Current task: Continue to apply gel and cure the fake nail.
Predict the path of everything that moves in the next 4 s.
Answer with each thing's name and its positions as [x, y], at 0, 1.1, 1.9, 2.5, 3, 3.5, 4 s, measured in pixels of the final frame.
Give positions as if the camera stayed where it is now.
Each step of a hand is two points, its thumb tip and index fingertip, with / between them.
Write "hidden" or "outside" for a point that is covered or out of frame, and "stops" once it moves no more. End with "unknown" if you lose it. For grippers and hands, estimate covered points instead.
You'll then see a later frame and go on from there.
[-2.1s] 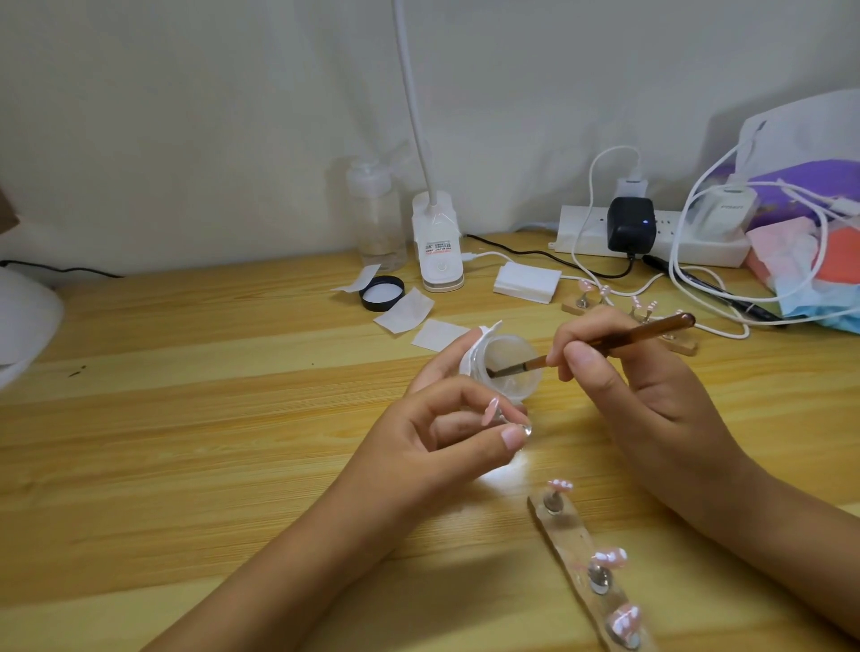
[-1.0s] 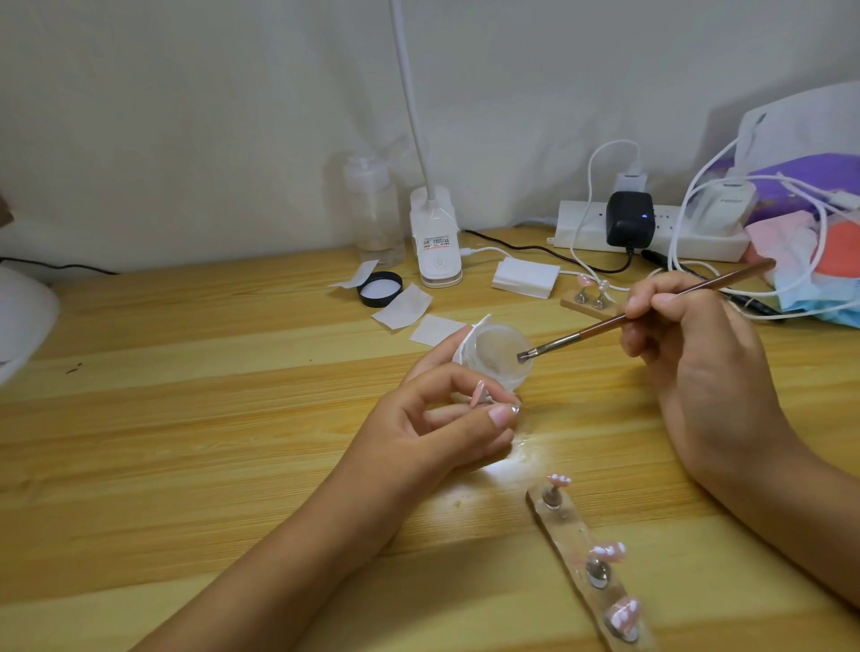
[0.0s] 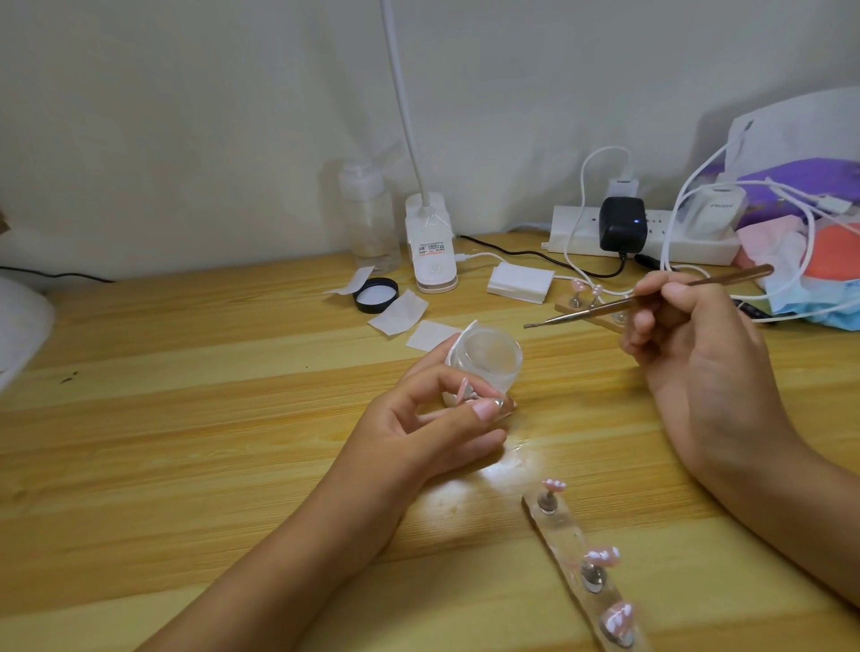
brown-handled nail brush: [645, 298] [617, 304] [616, 304] [583, 318] [593, 319] [593, 336] [625, 319]
pink fake nail on metal stand: [466, 393] [464, 391] [503, 432] [488, 426] [502, 410] [512, 418] [511, 411]
left hand: [499, 414]/[494, 414] [494, 408]/[493, 407] [533, 451]/[518, 448] [514, 439]/[488, 446] [524, 431]/[507, 424] [520, 433]/[511, 434] [522, 443]/[508, 436]
right hand: [657, 294]/[637, 295] [620, 289]/[606, 292] [623, 287]/[610, 293] [584, 317]/[567, 310] [593, 307]/[578, 311] [584, 327]/[582, 330] [611, 313]/[606, 318]

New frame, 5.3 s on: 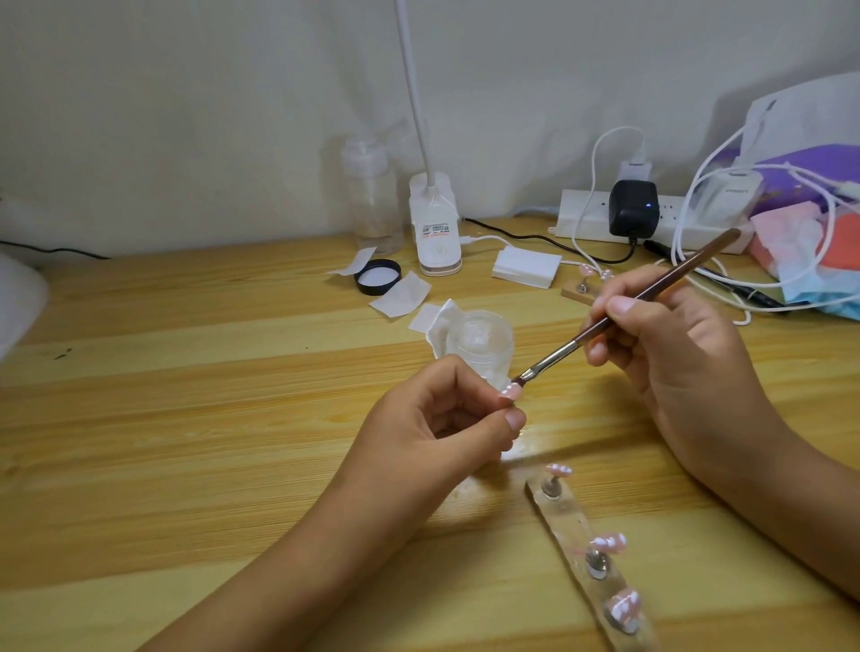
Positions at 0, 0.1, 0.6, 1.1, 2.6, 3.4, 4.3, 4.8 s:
brown-handled nail brush: [626, 308] [628, 303] [624, 311] [620, 309] [636, 296] [650, 292] [630, 298] [606, 309]
pink fake nail on metal stand: [511, 393] [514, 397] [521, 407] [520, 403] [525, 402] [527, 407] stops
left hand: [535, 429]/[512, 426] [532, 426]/[512, 423] [536, 425]/[525, 425] [534, 427]/[529, 417] [524, 419]/[535, 417] [522, 421]/[529, 422] [522, 418]/[532, 413] [521, 422]/[537, 418]
right hand: [607, 304]/[599, 310] [611, 297]/[604, 302] [609, 298]/[607, 310] [609, 290]/[576, 300] [616, 293]/[603, 298] [620, 296]/[616, 298] [616, 297]/[602, 308] [593, 310]/[589, 301]

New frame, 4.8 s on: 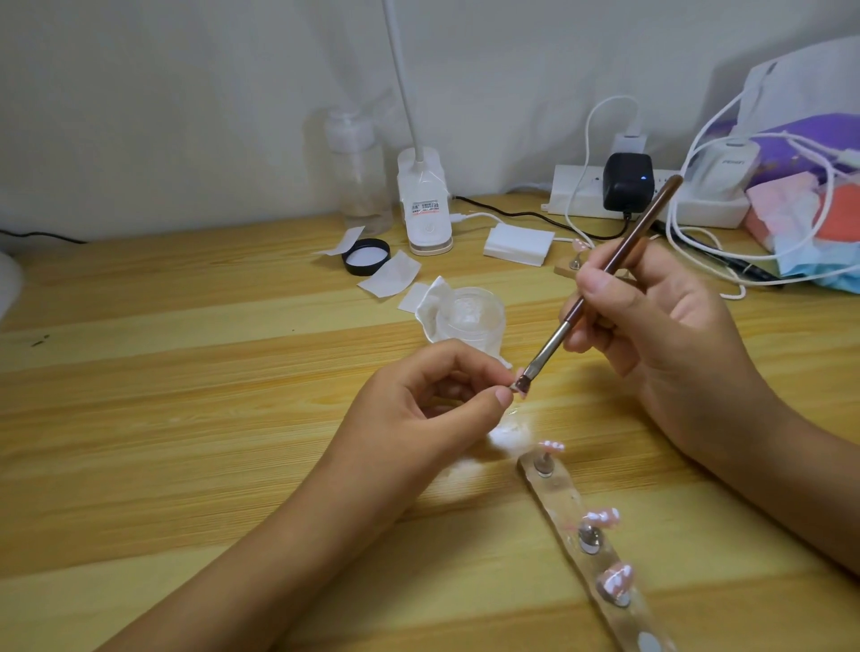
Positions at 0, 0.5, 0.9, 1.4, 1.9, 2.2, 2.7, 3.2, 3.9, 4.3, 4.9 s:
brown-handled nail brush: [599, 281] [604, 279] [611, 265] [624, 254] [613, 260] [606, 272] [615, 270] [634, 254] [619, 274] [653, 254] [651, 263]
pink fake nail on metal stand: [520, 384] [518, 384] [510, 376] [508, 369] [505, 366] [506, 369] [507, 371] [494, 353] [495, 359] [446, 315] [384, 298]
left hand: [513, 398]/[528, 393] [520, 404]/[521, 400] [514, 397]/[518, 395] [511, 391]/[521, 385] [507, 393]/[519, 383] [511, 393]/[519, 386] [513, 399]/[522, 396] [497, 380]/[512, 377] [500, 379]/[515, 382] [459, 339]/[472, 331] [395, 297]/[417, 295]
right hand: [587, 282]/[582, 273] [589, 271]/[588, 267] [599, 253]/[596, 256] [608, 254]/[606, 249] [599, 261]/[597, 255] [600, 272]/[591, 264] [596, 277]/[597, 267] [614, 257]/[609, 251] [607, 287]/[591, 271] [605, 274]/[595, 252] [659, 248]/[595, 263]

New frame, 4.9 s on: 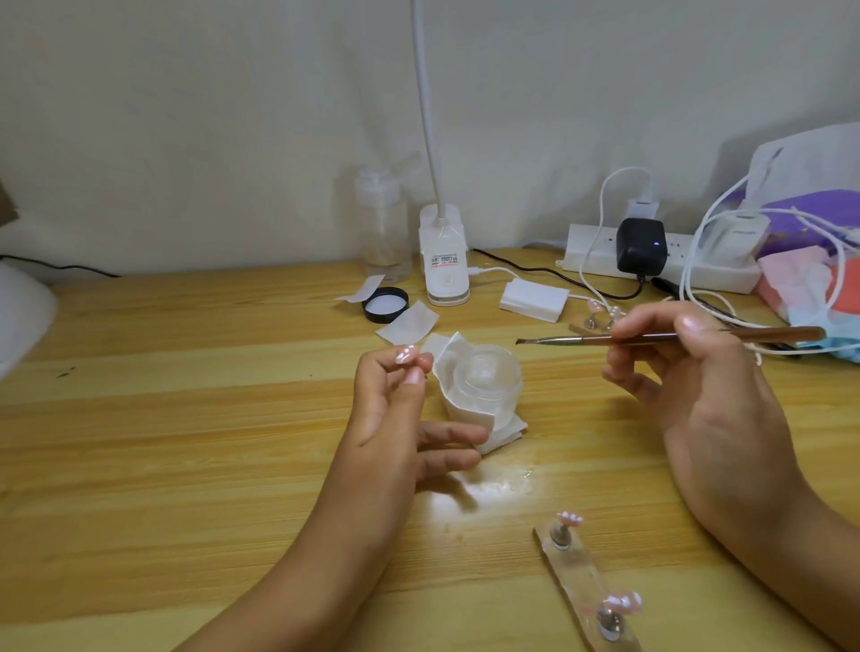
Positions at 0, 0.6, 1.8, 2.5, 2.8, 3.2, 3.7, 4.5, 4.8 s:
brown-handled nail brush: [669, 337] [668, 338] [606, 398] [691, 359] [690, 331] [642, 333] [672, 330] [638, 364] [644, 363]
pink fake nail on metal stand: [406, 356] [415, 359] [458, 377] [450, 369] [445, 366] [434, 363] [421, 363] [520, 429] [521, 434]
clear gel jar with paper wrap: [482, 383] [485, 384] [507, 395] [499, 385] [489, 387] stops
left hand: [416, 354]/[439, 355] [421, 358]/[442, 370] [465, 383]/[486, 396] [451, 378]/[474, 386] [445, 381]/[468, 376] [434, 372]/[458, 375] [425, 374]/[448, 374] [521, 448]/[528, 449] [519, 452]/[532, 454]
right hand: [676, 322]/[614, 334] [671, 331]/[618, 337] [586, 381]/[550, 403] [700, 331]/[662, 381] [682, 334]/[665, 338] [635, 319]/[626, 325] [663, 335]/[649, 329] [647, 358]/[628, 363] [632, 360]/[629, 368]

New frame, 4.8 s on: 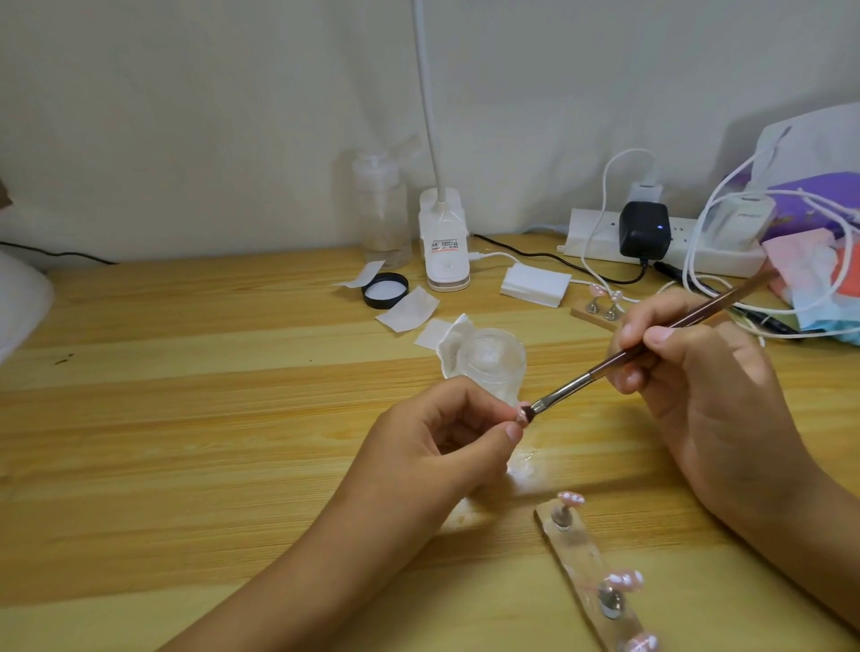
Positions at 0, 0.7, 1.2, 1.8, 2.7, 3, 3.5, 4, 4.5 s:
brown-handled nail brush: [648, 344] [632, 334] [634, 330] [629, 335] [624, 341] [643, 321] [634, 327] [622, 334] [645, 320]
pink fake nail on metal stand: [523, 415] [532, 420] [531, 421] [536, 429] [538, 428] [534, 414] [523, 414] [518, 406] [521, 407]
left hand: [521, 434]/[533, 435] [529, 442]/[539, 439] [527, 442]/[536, 445] [537, 447]/[543, 450] [531, 442]/[545, 440] [530, 440]/[537, 437] [526, 437]/[533, 430] [530, 428]/[527, 428] [527, 429]/[536, 423]
right hand: [636, 341]/[633, 349] [644, 297]/[621, 327] [642, 297]/[614, 325] [639, 298]/[611, 329] [637, 303]/[611, 335] [651, 290]/[624, 315] [644, 302]/[607, 322] [635, 307]/[609, 331] [653, 291]/[626, 314]

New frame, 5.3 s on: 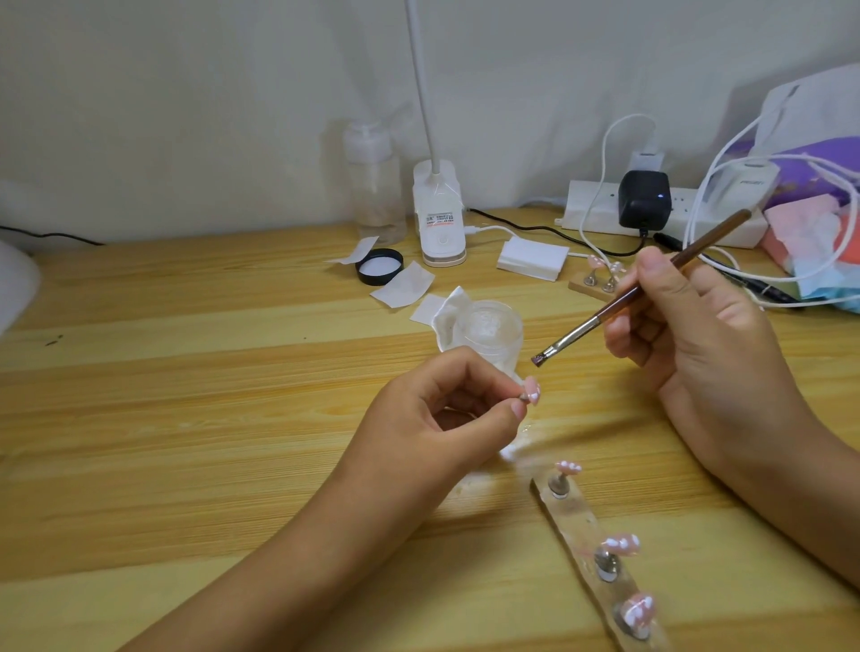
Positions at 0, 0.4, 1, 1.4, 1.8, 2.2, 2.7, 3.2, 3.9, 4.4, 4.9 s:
brown-handled nail brush: [641, 288] [628, 295] [632, 295] [658, 277] [650, 264] [630, 298] [634, 292] [629, 290] [630, 306] [650, 292] [635, 308]
pink fake nail on metal stand: [529, 391] [533, 395] [533, 396] [534, 397] [533, 391] [539, 395] [540, 400] [540, 397] [527, 385] [522, 375] [516, 376]
left hand: [530, 410]/[533, 415] [530, 415]/[531, 419] [530, 412]/[533, 418] [531, 415]/[532, 420] [529, 412]/[534, 414] [530, 409]/[539, 412] [530, 417]/[538, 415] [531, 414]/[533, 415] [533, 410]/[533, 399] stops
right hand: [646, 255]/[625, 281] [635, 262]/[615, 291] [641, 256]/[623, 287] [654, 251]/[625, 266] [639, 267]/[622, 256] [634, 271]/[617, 295] [634, 267]/[617, 290] [630, 267]/[610, 284] [632, 302]/[613, 302] [650, 294]/[636, 292] [635, 308]/[623, 312]

